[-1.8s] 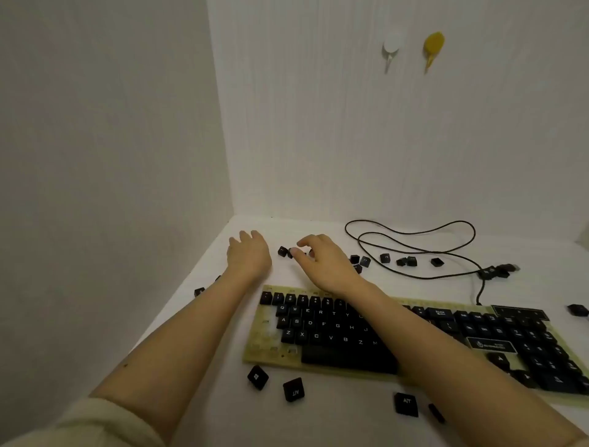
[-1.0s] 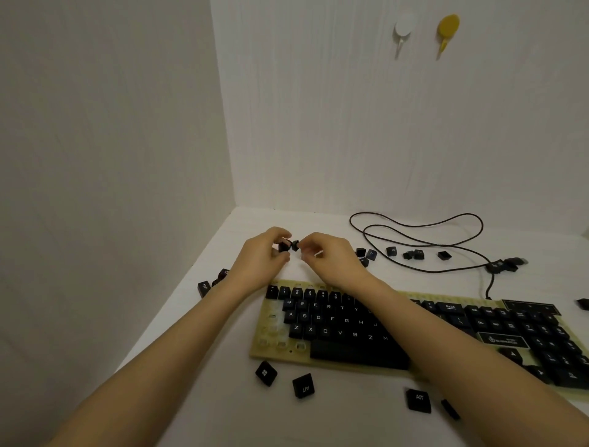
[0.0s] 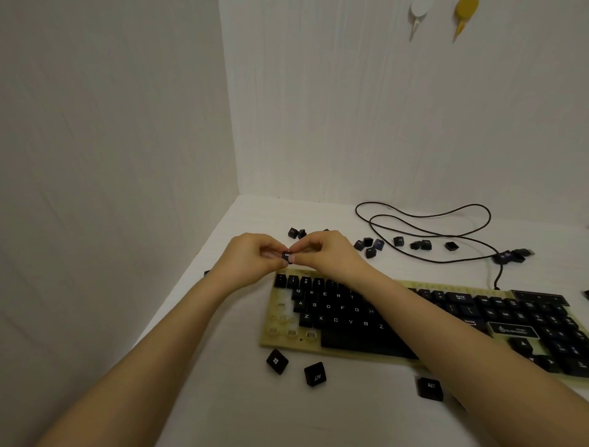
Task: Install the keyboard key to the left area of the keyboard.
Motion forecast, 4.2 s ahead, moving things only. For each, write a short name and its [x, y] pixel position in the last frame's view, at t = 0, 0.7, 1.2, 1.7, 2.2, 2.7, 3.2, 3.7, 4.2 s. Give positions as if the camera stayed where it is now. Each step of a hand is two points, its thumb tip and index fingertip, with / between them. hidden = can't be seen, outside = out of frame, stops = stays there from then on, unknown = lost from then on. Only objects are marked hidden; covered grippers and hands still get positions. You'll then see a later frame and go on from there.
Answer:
black keycap: [286, 256] [281, 266] [280, 270] [282, 269] [282, 269] hidden hidden hidden hidden
black keycap: [293, 233] [293, 233] [293, 233] [293, 233] [298, 238] [306, 255] [306, 258] [309, 268] [307, 271]
black keycap: [302, 234] [302, 234] [302, 234] [302, 234] [310, 237] [315, 262] stops
left hand: [286, 263]/[290, 252] [279, 264]/[286, 261] [275, 262]/[284, 261] [286, 237]/[292, 221] [298, 241]/[297, 235] [308, 261]/[310, 245] [309, 264]/[307, 254] [306, 264]/[313, 257] [305, 269]/[308, 263]
right hand: [289, 257]/[288, 251] [284, 265]/[283, 261] [285, 265]/[282, 264] [305, 232]/[303, 222] [309, 237]/[300, 235] [315, 259]/[307, 251] [312, 256]/[308, 254] [308, 265]/[308, 262] [310, 269]/[305, 265]

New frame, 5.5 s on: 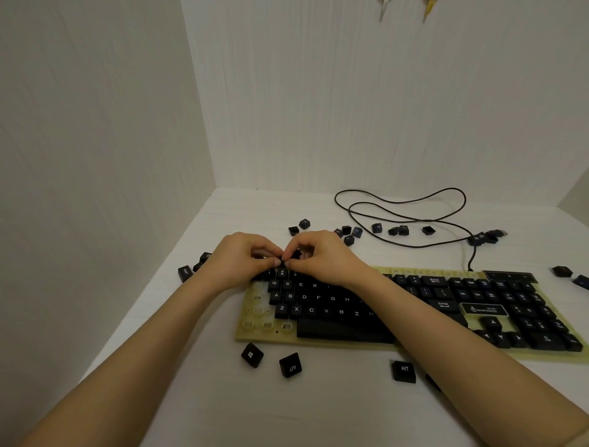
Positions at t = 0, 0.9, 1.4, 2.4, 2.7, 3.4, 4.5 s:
black keycap: [294, 230] [294, 230] [294, 230] [294, 230] [294, 230] hidden [311, 240]
black keycap: [305, 224] [305, 224] [305, 224] [305, 224] [305, 224] [304, 224] [322, 243]
left hand: [278, 261]/[285, 255] [277, 259]/[285, 253] [293, 256]/[297, 238] [290, 259]/[298, 252] [289, 252]/[295, 251] [291, 226]/[295, 221] [316, 246]/[317, 231]
right hand: [286, 263]/[283, 260] [287, 262]/[281, 259] [293, 260]/[294, 245] [302, 262]/[294, 258] [302, 258]/[293, 258] [308, 227]/[309, 227] [318, 249]/[314, 238]

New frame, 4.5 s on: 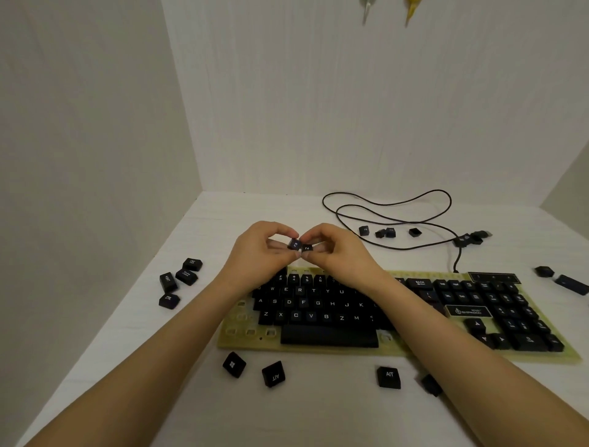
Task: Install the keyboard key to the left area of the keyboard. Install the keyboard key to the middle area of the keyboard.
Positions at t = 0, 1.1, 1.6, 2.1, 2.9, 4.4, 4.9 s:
black keycap: [294, 244] [294, 266] stops
black keycap: [306, 247] [308, 259] [307, 258] [306, 263] [305, 268] stops
left hand: [301, 250]/[301, 235] [291, 260]/[298, 255] [296, 260]/[300, 252] [302, 261]/[306, 253] [297, 260]/[304, 260] [324, 243]/[328, 230] [316, 246]/[323, 235]
right hand: [302, 253]/[298, 242] [297, 266]/[294, 262] [303, 263]/[294, 257] [308, 263]/[306, 260] [307, 268]/[305, 270] [334, 243]/[331, 235] [338, 254]/[337, 244]

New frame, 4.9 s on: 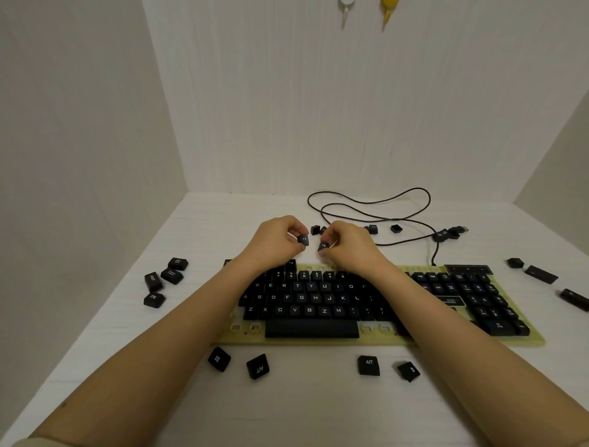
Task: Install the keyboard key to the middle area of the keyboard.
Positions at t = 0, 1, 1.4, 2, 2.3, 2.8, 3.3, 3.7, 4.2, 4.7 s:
black keycap: [303, 240] [297, 234] [304, 248] [308, 262] stops
black keycap: [316, 229] [310, 228] [318, 243] [319, 253] [320, 254] [322, 250] [319, 252] [319, 263] stops
left hand: [300, 244]/[307, 233] [294, 239]/[300, 229] [301, 252]/[310, 243] [307, 261]/[311, 255] [307, 257]/[311, 253] [311, 259]/[313, 250] [322, 259]/[321, 249] [316, 257]/[318, 256] [319, 259]/[319, 258] [315, 255]/[319, 255]
right hand: [321, 251]/[321, 241] [315, 237]/[310, 225] [314, 251]/[312, 240] [311, 262]/[311, 252] [312, 263]/[312, 254] [311, 259]/[316, 247] [321, 252]/[320, 248] [323, 262]/[320, 258] stops

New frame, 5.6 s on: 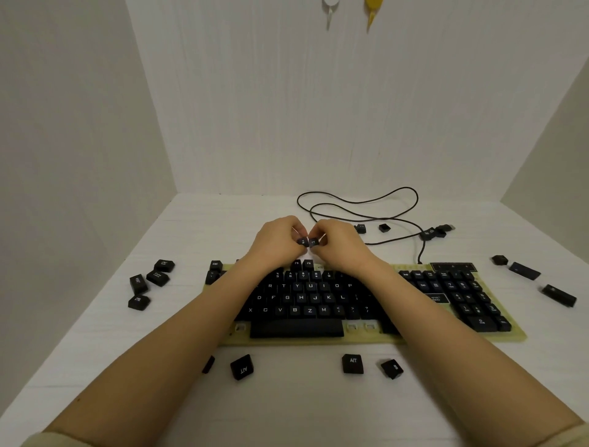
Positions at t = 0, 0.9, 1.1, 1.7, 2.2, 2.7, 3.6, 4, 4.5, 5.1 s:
black keycap: [303, 241] [311, 249] [310, 250] [323, 242] [329, 254] [330, 263] stops
black keycap: [314, 242] [318, 263] [319, 264] [319, 265] [319, 265] [319, 265] [319, 265] [319, 265] [319, 265] hidden
black keycap: [336, 227] [336, 227] [336, 227] [336, 227] [336, 227] [336, 227] hidden hidden [342, 226] [350, 255]
black keycap: [352, 229] [352, 229] [352, 229] [352, 229] [352, 229] [352, 229] [352, 229] [353, 227] [354, 227] [363, 245]
left hand: [302, 247]/[306, 235] [318, 249]/[320, 249] [320, 254]/[320, 250] [322, 244]/[334, 234] [330, 258]/[332, 253] [329, 257]/[332, 257] [338, 226]/[336, 215] [334, 224]/[338, 220] [341, 227]/[345, 219] [356, 255]/[350, 245]
right hand: [317, 243]/[310, 239] [320, 267]/[322, 262] [320, 268]/[321, 264] [325, 248]/[329, 238] [335, 259]/[329, 248] [333, 264]/[334, 262] [361, 226]/[359, 222] [351, 229]/[350, 227] [350, 234]/[356, 222] [358, 251]/[356, 242]

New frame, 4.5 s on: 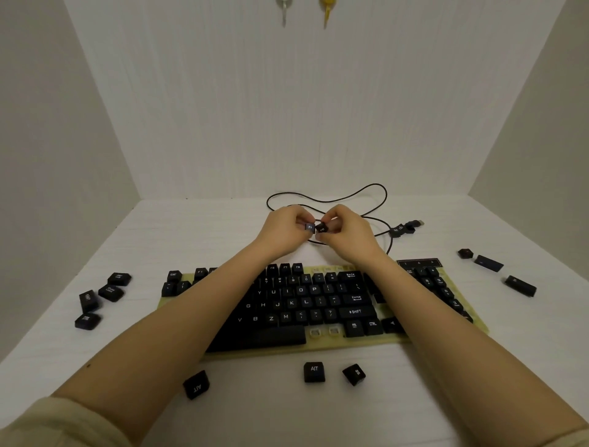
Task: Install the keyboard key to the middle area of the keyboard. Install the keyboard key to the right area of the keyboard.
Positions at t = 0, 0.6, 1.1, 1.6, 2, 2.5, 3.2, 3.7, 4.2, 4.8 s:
black keycap: [310, 227] [317, 257] [318, 264] [316, 266] stops
black keycap: [321, 228] [329, 246] [324, 255] [328, 260] [327, 252] [328, 262] [329, 270] stops
black keycap: [354, 225] [354, 225] [354, 225] [354, 225] [354, 225] [354, 225] [354, 225] [354, 225] [348, 226] [339, 227]
left hand: [308, 228]/[312, 220] [321, 257]/[316, 247] [317, 265]/[317, 260] [318, 268]/[317, 264] [320, 259]/[321, 261] [326, 255]/[326, 259] [326, 261]/[326, 262] [332, 230]/[326, 213] [331, 230]/[332, 222] [331, 229]/[338, 219]
right hand: [317, 235]/[322, 222] [323, 252]/[322, 243] [317, 265]/[317, 254] [316, 270]/[315, 263] [327, 253]/[323, 245] [332, 264]/[328, 260] [329, 267]/[327, 267] [347, 226]/[344, 220] [359, 226]/[351, 227] [335, 235]/[331, 222]

